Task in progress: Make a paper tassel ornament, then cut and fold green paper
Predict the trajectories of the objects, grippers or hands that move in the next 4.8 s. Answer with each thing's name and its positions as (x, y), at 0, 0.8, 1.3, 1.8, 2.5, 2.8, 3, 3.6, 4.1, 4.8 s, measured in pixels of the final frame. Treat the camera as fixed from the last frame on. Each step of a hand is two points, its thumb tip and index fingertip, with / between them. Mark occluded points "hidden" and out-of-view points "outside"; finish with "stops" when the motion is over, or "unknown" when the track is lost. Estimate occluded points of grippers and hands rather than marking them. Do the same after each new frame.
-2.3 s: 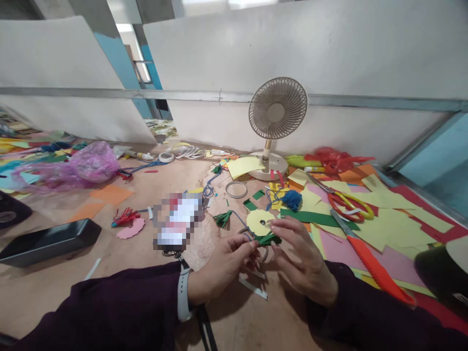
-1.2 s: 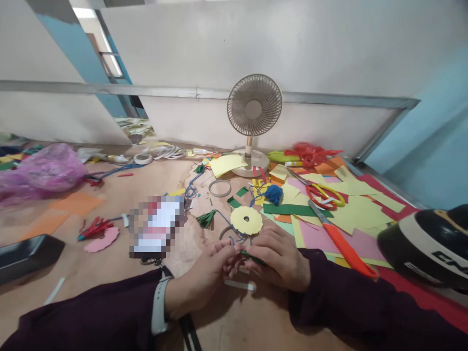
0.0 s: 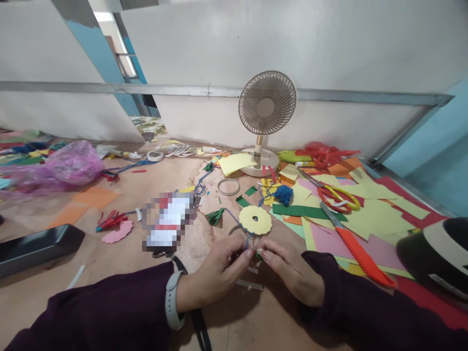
green paper tassel: (258, 253) (262, 240) (246, 240) (240, 238) (238, 224) (239, 224) (240, 224) (239, 224) (240, 221) (235, 211)
red tape strip: (271, 171) (271, 171) (271, 171) (271, 171) (271, 171) (271, 171) (271, 171) (273, 168) (273, 156) (246, 224)
metal bangle with blue yarn: (241, 238) (244, 248) (237, 253) (238, 250) (241, 244) (242, 246) (243, 247) (242, 246) (242, 246) (237, 242)
left hand: (253, 251)/(249, 267) (250, 229)/(254, 238) (245, 229)/(250, 231) (242, 223)/(244, 227) (242, 218)/(240, 227) (242, 218)/(239, 226) (242, 219)/(240, 227) (242, 219)/(241, 227) (241, 217)/(243, 223) (233, 209)/(232, 209)
right hand: (261, 251)/(258, 263) (259, 228)/(261, 241) (244, 231)/(245, 239) (241, 235)/(238, 244) (271, 171)/(273, 169) (270, 173)/(272, 171) (272, 176)/(272, 171) (269, 172)/(273, 170) (275, 159)/(273, 161) (249, 224)/(253, 229)

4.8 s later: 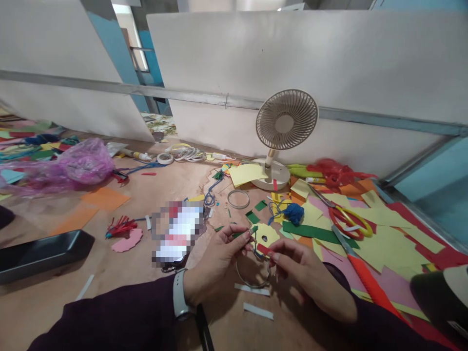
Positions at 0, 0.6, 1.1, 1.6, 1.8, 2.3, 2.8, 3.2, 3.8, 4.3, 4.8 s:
green paper tassel: (252, 234) (262, 241) (260, 239) (260, 238) (260, 238) (260, 239) (261, 239) (254, 235) (261, 242) (262, 257) (262, 246)
red tape strip: (263, 250) (262, 247) (260, 245) (260, 243) (260, 243) (262, 245) (263, 245) (262, 244) (269, 261) (273, 245) (269, 264)
left hand: (252, 233)/(248, 230) (258, 244)/(255, 246) (259, 243)/(255, 246) (257, 241)/(253, 244) (257, 241)/(253, 244) (257, 242)/(252, 244) (258, 242)/(258, 235) (256, 236)/(255, 232) (259, 245)/(258, 243) (268, 259)/(268, 259) (261, 248)/(262, 247)
right hand: (268, 252)/(270, 255) (265, 243)/(262, 245) (266, 243)/(260, 241) (265, 246)/(260, 239) (265, 245)/(260, 238) (268, 247)/(262, 241) (268, 247)/(262, 241) (269, 251)/(256, 246) (275, 257)/(268, 258) (275, 247)/(274, 251) (295, 271)/(288, 266)

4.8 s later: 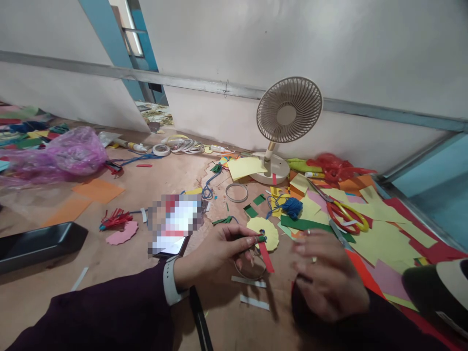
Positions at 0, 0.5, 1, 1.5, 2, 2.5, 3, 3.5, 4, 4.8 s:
green paper tassel: (260, 240) (259, 252) (254, 256) (257, 252) (254, 253) (256, 252) (257, 253) (260, 260) (257, 255) (257, 264)
red tape strip: (266, 257) (270, 273) (268, 272) (266, 269) (264, 252) (265, 235) (266, 234) (269, 238) (265, 235) (271, 244)
metal bangle with blue yarn: (249, 260) (251, 260) (251, 261) (251, 261) (252, 260) (252, 261) (252, 262) (252, 264) (252, 262) (259, 263)
left hand: (258, 242)/(259, 241) (262, 249)/(263, 251) (260, 250)/(264, 249) (261, 248)/(263, 247) (263, 247)/(264, 248) (262, 247)/(262, 246) (261, 249)/(265, 247) (264, 254)/(269, 253) (261, 249)/(264, 247) (267, 257)/(261, 251)
right hand: (292, 265)/(286, 260) (271, 251)/(270, 247) (274, 254)/(272, 254) (285, 266)/(272, 257) (272, 254)/(269, 255) (272, 250)/(267, 250) (273, 249)/(270, 250) (272, 246)/(279, 236) (275, 249)/(265, 228) (269, 233)/(271, 244)

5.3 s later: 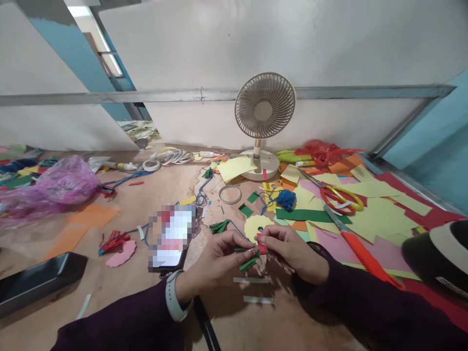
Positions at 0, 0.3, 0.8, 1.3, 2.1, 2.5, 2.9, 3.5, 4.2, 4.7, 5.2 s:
green paper tassel: (249, 261) (247, 251) (247, 239) (248, 242) (248, 247) (242, 239) (249, 243) (250, 243) (251, 257) (247, 263) (262, 275)
red tape strip: (262, 244) (261, 236) (255, 235) (259, 240) (258, 245) (257, 246) (259, 246) (260, 245) (259, 244) (258, 254) (267, 270)
left hand: (257, 255)/(249, 250) (252, 243)/(250, 234) (251, 239)/(254, 233) unknown
right hand: (254, 237)/(262, 248) (258, 222)/(267, 246) (263, 225)/(265, 234) (266, 246)/(261, 245) (264, 245)/(267, 253) (260, 248)/(263, 257) (258, 241)/(264, 253) (258, 241)/(266, 252) (269, 222)/(261, 225) (262, 251)/(253, 249) (265, 279)/(266, 279)

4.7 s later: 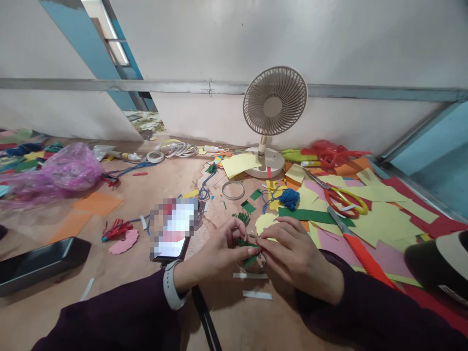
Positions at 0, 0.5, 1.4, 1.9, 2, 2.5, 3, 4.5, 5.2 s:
green paper tassel: (250, 258) (263, 271) (266, 294) stops
green paper tassel: (241, 218) (241, 218) (241, 218) (241, 218) (241, 218) (238, 230) (234, 243) (244, 247) (243, 248)
red tape strip: (261, 250) (268, 266) (277, 281) (278, 297) stops
left hand: (258, 249)/(245, 239) (262, 285)/(260, 287) (238, 240)/(248, 227) (238, 246)/(248, 225) (238, 250)/(245, 226) (238, 253)/(250, 230) (248, 233)/(242, 234) (252, 239)/(247, 233) (253, 241)/(251, 237)
right hand: (265, 248)/(255, 245) (266, 275)/(267, 275) (275, 285)/(278, 290) (290, 282)/(275, 257) (285, 241)/(283, 239) (253, 238)/(253, 239) (253, 246)/(254, 240) (261, 246)/(256, 238) (258, 245)/(256, 243)

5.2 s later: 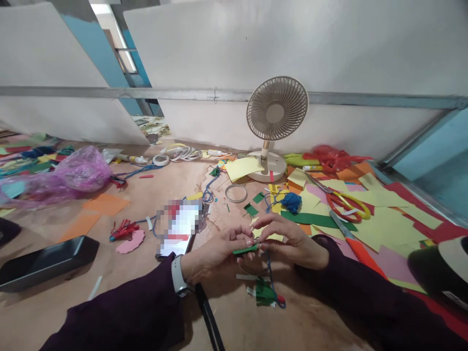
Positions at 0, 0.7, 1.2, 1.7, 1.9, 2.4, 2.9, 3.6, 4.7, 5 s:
green paper tassel: (246, 250) (247, 250) (249, 260) (250, 259) (251, 260) (249, 257) (249, 251) (246, 226) (250, 231) (250, 235)
left hand: (257, 242)/(254, 239) (257, 241)/(253, 237) (257, 245)/(263, 249) (258, 248)/(263, 246) (257, 247)/(261, 245) (256, 248)/(256, 244) (257, 243)/(255, 239) (251, 227)/(248, 224) (255, 236)/(254, 230) (253, 235)/(257, 235)
right hand: (261, 246)/(259, 245) (265, 245)/(259, 244) (263, 243)/(261, 244) (260, 238)/(260, 241) (260, 238)/(261, 241) (260, 238)/(259, 240) (262, 230)/(260, 233) (265, 184)/(271, 192) (256, 230)/(255, 232) (257, 231)/(253, 233)

